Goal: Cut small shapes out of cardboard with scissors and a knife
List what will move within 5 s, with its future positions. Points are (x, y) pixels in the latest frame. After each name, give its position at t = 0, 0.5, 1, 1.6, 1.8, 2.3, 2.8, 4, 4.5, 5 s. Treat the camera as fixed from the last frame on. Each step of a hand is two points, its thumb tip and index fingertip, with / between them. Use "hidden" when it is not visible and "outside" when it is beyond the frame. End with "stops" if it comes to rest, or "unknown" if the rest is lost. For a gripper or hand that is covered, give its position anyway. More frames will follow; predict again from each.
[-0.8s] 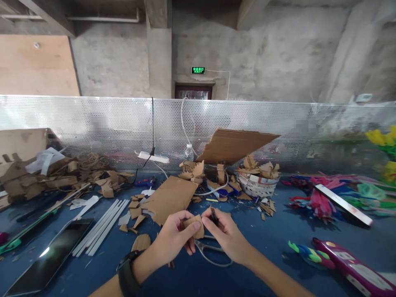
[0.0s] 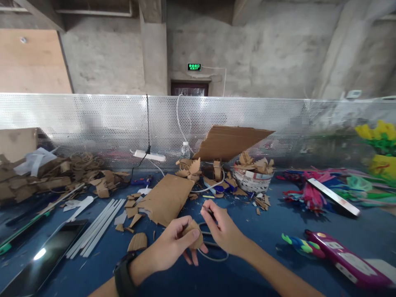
small rounded cardboard piece: (193, 235) (188, 227) (183, 220) (187, 221) stops
small dark craft knife: (210, 213) (211, 208) (199, 213) (198, 217) (199, 217) (199, 220) (199, 220) (200, 221) (201, 218) (202, 216)
left hand: (202, 225)/(196, 236) (194, 213)/(191, 219) (184, 204)/(181, 217) (195, 214)/(192, 225) (195, 216)/(194, 228) (194, 216)/(190, 230) (195, 217)/(192, 232) (198, 216)/(193, 233) (197, 215)/(191, 231) (198, 219)/(191, 235)
right hand: (201, 209)/(206, 218) (202, 208)/(204, 217) (201, 213)/(198, 230) (201, 216)/(196, 235) (203, 215)/(199, 237) (202, 214)/(195, 234) (203, 221)/(190, 217) (200, 218)/(191, 213) unknown

